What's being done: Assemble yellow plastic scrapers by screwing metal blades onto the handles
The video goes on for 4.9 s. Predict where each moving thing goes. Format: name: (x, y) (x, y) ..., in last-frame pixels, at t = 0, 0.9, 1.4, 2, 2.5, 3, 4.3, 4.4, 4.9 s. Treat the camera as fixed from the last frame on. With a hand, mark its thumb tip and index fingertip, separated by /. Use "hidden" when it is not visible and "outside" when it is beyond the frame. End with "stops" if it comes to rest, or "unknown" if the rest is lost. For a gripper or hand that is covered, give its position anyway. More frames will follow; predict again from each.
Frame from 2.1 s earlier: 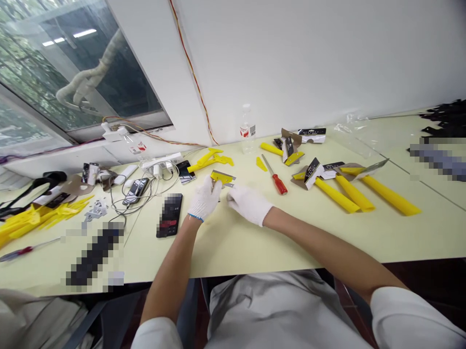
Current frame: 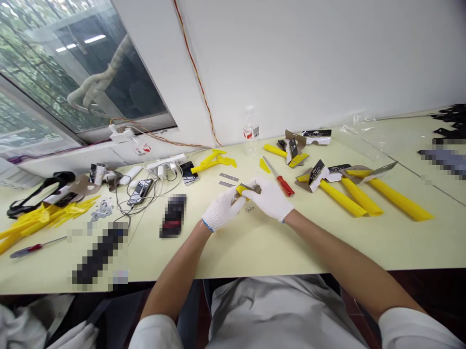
yellow plastic scraper with blade: (240, 191) (225, 189) (218, 184) stops
red-handled screwdriver: (280, 179) (279, 178) (265, 193) (263, 196) (262, 199) (263, 202) (264, 197) (264, 195) (265, 202)
left hand: (244, 198)/(244, 199) (229, 185)/(231, 187) (222, 182)/(221, 185) (219, 182)/(219, 187) stops
right hand: (239, 190)/(245, 192) (273, 182)/(284, 179) (264, 196)/(270, 202) (260, 199)/(267, 205) (259, 201)/(268, 211) (260, 198)/(265, 211) (260, 200)/(268, 204) (261, 198)/(268, 204) (259, 206)/(271, 210)

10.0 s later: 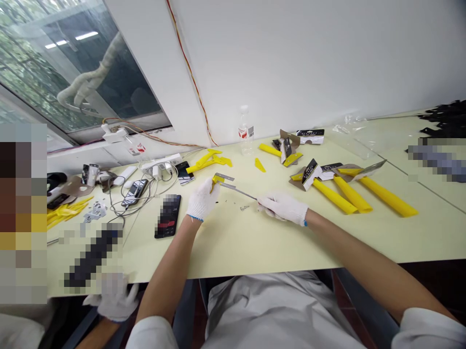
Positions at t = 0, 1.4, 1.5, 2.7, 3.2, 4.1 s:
left hand: (215, 185)/(214, 189) (214, 185)/(214, 188) (214, 185)/(214, 189) (215, 185)/(216, 188) (147, 279)/(156, 253) (149, 276)/(160, 253)
right hand: (256, 198)/(261, 211) (257, 197)/(266, 201) (258, 195)/(264, 199) (256, 198)/(264, 207) (257, 201)/(264, 202) (257, 201)/(264, 203)

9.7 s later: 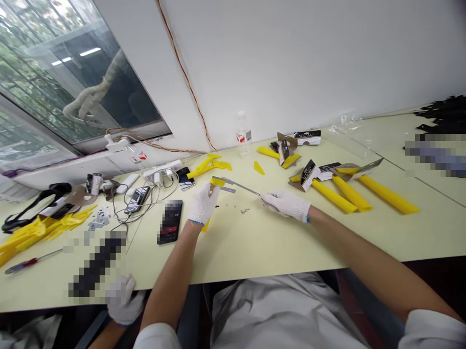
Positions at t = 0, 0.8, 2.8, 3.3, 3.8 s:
yellow plastic scraper with blade: hidden (212, 198) (217, 195) (214, 194) (211, 187)
red-handled screwdriver: (261, 196) (267, 187) (265, 187) (265, 187) hidden
right hand: (260, 196)/(264, 204) (271, 187)/(273, 187) (302, 145)/(309, 135) unknown

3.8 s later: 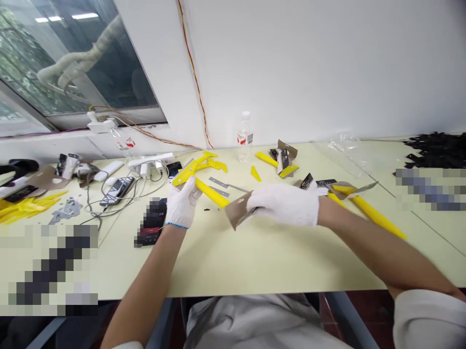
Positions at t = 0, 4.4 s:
yellow plastic scraper with blade: (204, 189) (301, 176)
yellow plastic scraper handle: (202, 159) (202, 172)
gray metal blade strip: (218, 182) (231, 172)

